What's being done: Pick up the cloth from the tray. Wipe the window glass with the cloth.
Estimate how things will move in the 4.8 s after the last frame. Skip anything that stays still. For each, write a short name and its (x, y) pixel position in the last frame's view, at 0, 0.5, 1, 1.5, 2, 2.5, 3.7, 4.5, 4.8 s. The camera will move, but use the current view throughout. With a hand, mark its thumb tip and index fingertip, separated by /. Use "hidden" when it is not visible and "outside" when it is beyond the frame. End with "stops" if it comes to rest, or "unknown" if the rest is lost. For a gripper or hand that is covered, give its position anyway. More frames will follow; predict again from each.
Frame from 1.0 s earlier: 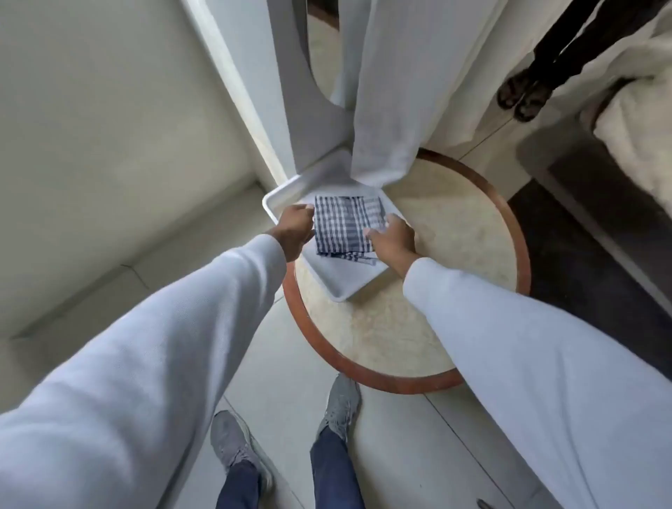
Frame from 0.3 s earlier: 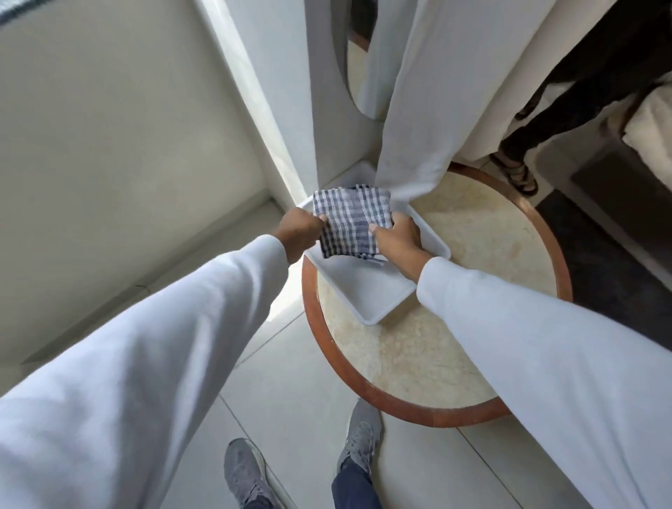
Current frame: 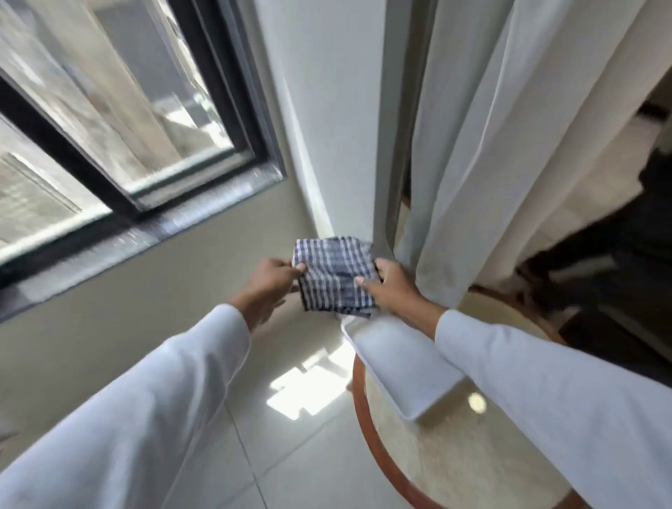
blue and white checkered cloth: (335, 275) hidden hidden hidden hidden hidden outside outside outside

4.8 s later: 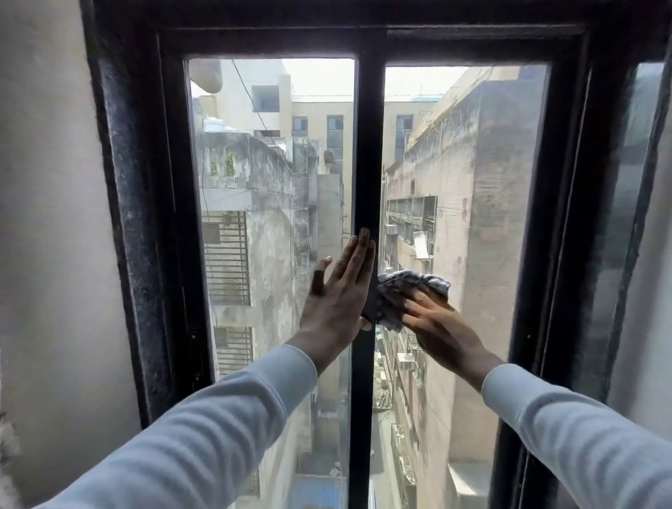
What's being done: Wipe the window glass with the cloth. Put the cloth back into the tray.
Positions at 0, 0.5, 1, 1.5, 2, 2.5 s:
blue and white checkered cloth: (407, 295) (454, 242) (380, 358) outside outside outside
left hand: (366, 317)/(366, 240) (367, 325)/(371, 263) (342, 312)/(372, 331) outside outside outside
right hand: (414, 320)/(388, 299) (442, 275)/(433, 243) (419, 329)/(388, 319) outside unknown

